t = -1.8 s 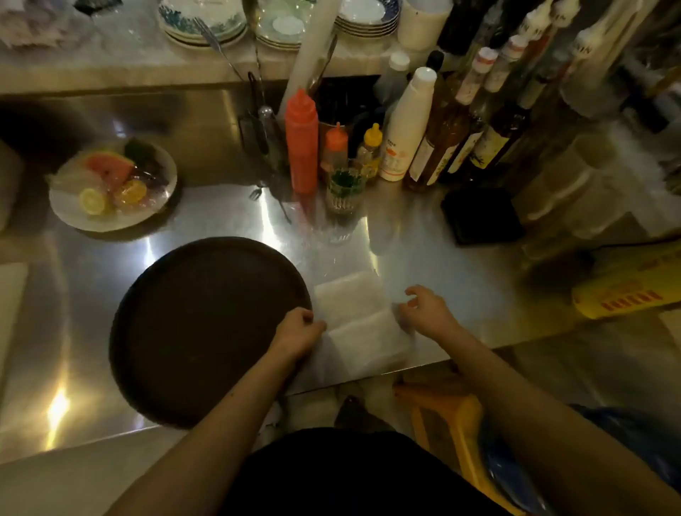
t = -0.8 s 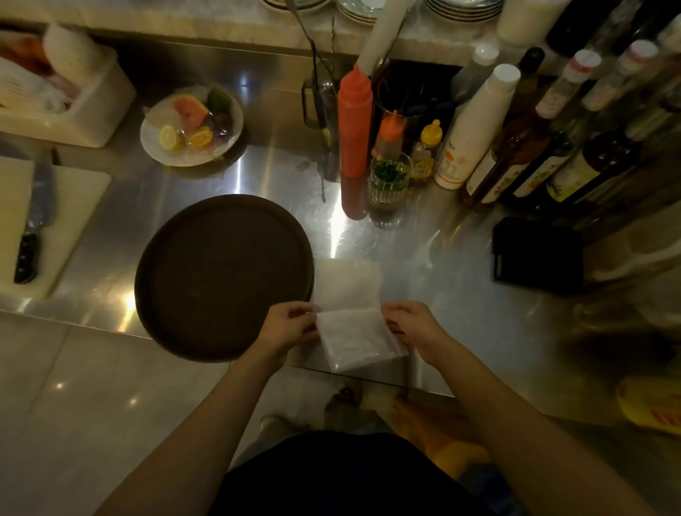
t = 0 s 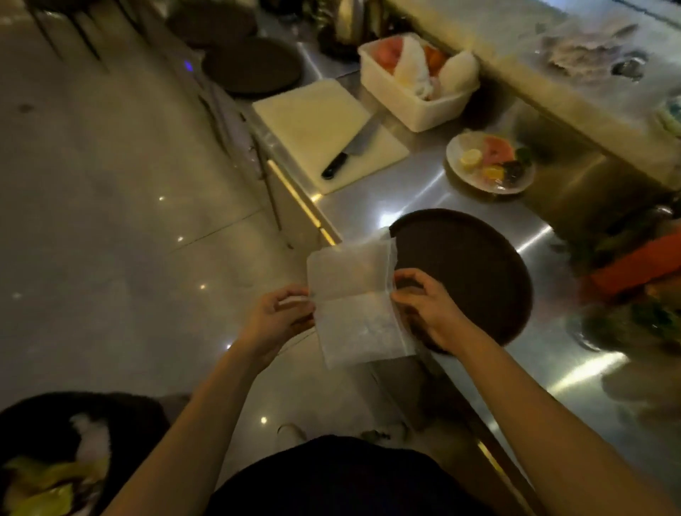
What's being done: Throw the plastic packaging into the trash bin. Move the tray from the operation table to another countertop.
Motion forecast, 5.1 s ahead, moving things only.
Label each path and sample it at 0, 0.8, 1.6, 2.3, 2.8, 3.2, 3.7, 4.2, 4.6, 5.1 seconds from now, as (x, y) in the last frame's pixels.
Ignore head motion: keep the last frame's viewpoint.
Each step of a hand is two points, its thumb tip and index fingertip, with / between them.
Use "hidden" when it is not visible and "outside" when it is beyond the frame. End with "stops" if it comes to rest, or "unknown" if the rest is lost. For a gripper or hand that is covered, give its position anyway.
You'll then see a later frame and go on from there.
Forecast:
clear plastic packaging: (356, 300) (65, 448) (14, 451) (0, 501) (5, 504) outside hidden hidden hidden hidden
left hand: (310, 310)/(312, 298) outside outside outside outside outside outside (45, 292)/(46, 277) (284, 231)/(284, 211) (408, 246)/(409, 228)
right hand: (392, 295)/(389, 278) (90, 388)/(65, 393) (12, 417)/(6, 413) outside outside outside outside (93, 271)/(101, 252) (328, 227)/(335, 201) (481, 268)/(501, 248)

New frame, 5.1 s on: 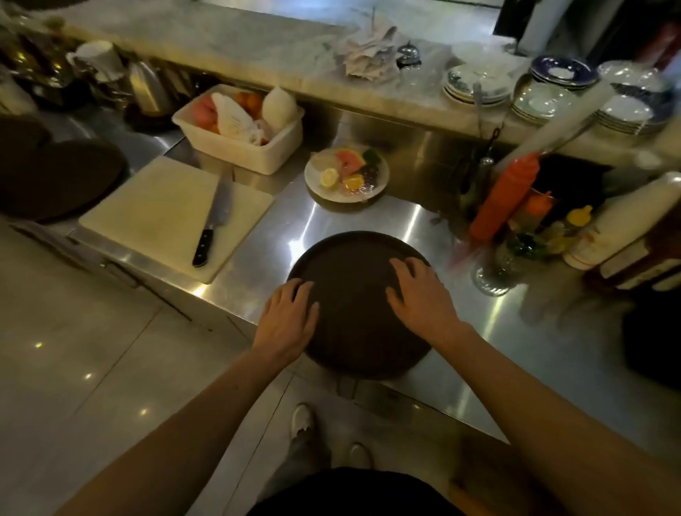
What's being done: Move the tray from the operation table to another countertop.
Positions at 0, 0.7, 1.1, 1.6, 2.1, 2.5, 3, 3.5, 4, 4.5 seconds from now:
round dark brown tray: (360, 303) (362, 305) (362, 305) (360, 301) (294, 286) (188, 311) (7, 390) outside outside outside
left hand: (316, 303)/(309, 282) (313, 289)/(310, 271) (310, 292)/(309, 273) (303, 293)/(301, 275) (231, 294)/(212, 277) (97, 341)/(63, 330) outside outside outside outside
right hand: (390, 289)/(397, 260) (420, 308)/(438, 291) (413, 324)/(436, 306) (415, 317)/(433, 287) (357, 281)/(366, 248) (254, 280)/(258, 243) (73, 329)/(73, 289) (19, 295)/(16, 262) (21, 222)/(22, 196) (34, 184)/(40, 161)

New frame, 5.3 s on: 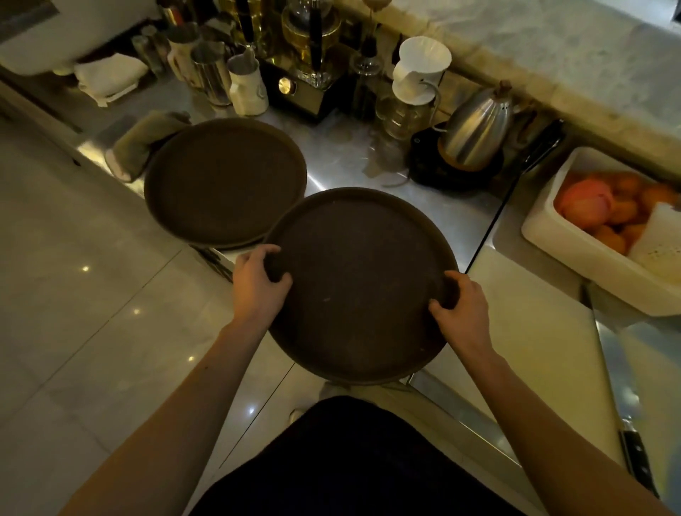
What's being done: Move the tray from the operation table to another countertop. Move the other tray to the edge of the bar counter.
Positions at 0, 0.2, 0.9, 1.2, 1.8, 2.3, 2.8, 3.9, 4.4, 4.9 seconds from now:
round dark brown tray: (360, 284) (363, 273) (366, 268) (361, 272) (358, 273) (358, 273) (370, 269) stops
round dark brown tray: (226, 182) (226, 182) (226, 182) (226, 182) (226, 182) (226, 182) (226, 182) (226, 182) (229, 184) (236, 192)
left hand: (287, 272)/(275, 246) (296, 261)/(286, 238) (304, 258)/(298, 241) (301, 259)/(293, 241) (301, 264)/(287, 238) (303, 271)/(296, 245) (280, 272)/(280, 254) (131, 201)/(124, 184) (157, 171)/(146, 161) (163, 174)/(156, 160)
right hand: (430, 301)/(446, 273) (430, 286)/(446, 260) (426, 282)/(442, 261) (421, 283)/(438, 263) (414, 294)/(435, 267) (416, 298)/(436, 261) (371, 274)/(388, 243) (201, 185)/(210, 147) (260, 166)/(278, 137) (274, 182)/(295, 162)

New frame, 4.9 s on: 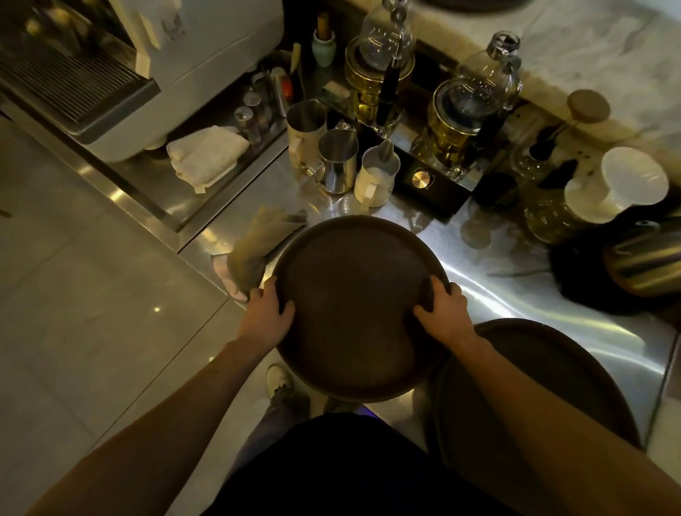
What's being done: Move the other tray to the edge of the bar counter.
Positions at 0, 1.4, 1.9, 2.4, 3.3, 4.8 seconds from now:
round dark brown tray: (361, 307) (343, 330) (371, 398) (484, 463) (567, 471) (528, 434)
left hand: (290, 301)/(275, 275) (257, 305)/(239, 270) (285, 344)/(275, 300) (422, 396)/(412, 345) (510, 405)/(502, 366) (478, 391)/(460, 357)
right hand: (413, 305)/(433, 276) (435, 341)/(456, 310) (481, 442)/(515, 408) outside outside (631, 497)/(649, 474)

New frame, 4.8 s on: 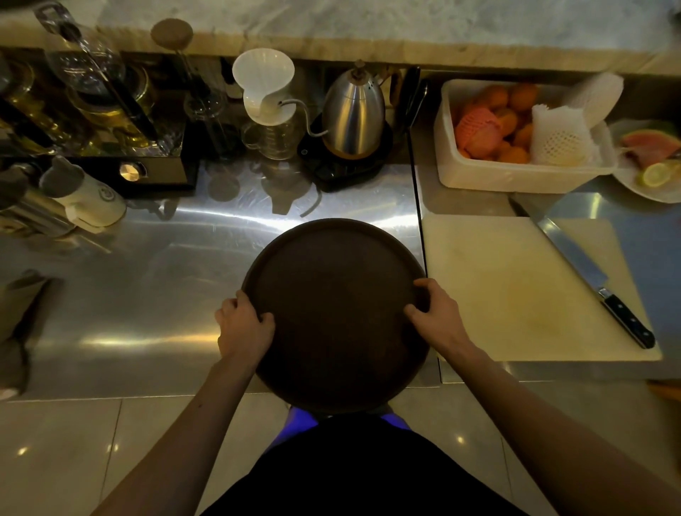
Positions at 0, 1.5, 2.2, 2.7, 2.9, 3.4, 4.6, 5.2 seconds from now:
round dark brown tray: (336, 315) (332, 309) (333, 311) (317, 315) (304, 310) (270, 306) outside outside
left hand: (268, 314)/(245, 297) (247, 320)/(237, 316) (246, 305)/(239, 323) (224, 310)/(220, 308) (207, 300)/(207, 289) (138, 298)/(142, 281) outside outside
right hand: (406, 306)/(416, 281) (410, 313)/(426, 289) (412, 287)/(420, 301) (410, 279)/(411, 293) (406, 271)/(408, 287) (382, 258)/(383, 244) outside outside

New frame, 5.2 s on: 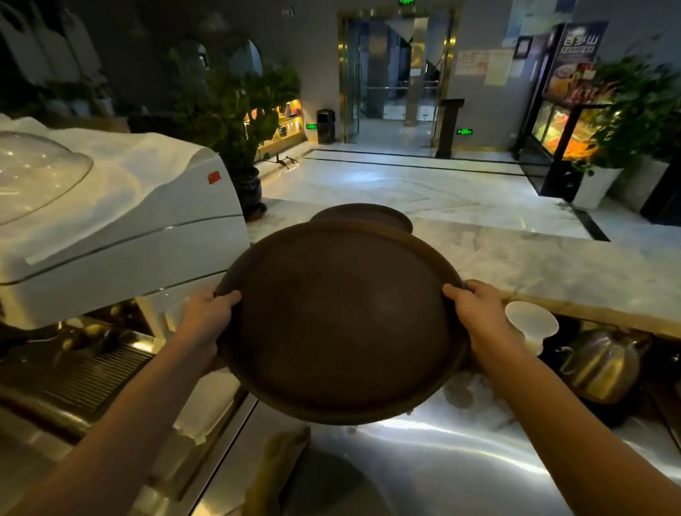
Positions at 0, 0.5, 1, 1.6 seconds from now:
round dark brown tray: (343, 320) (359, 251) (355, 215) (352, 217)
left hand: (238, 286)/(243, 288) (278, 227)/(281, 232) (293, 199)/(293, 201) (304, 207)/(304, 208)
right hand: (447, 280)/(439, 281) (449, 228)/(444, 230) (423, 197)/(420, 203) (405, 206)/(404, 209)

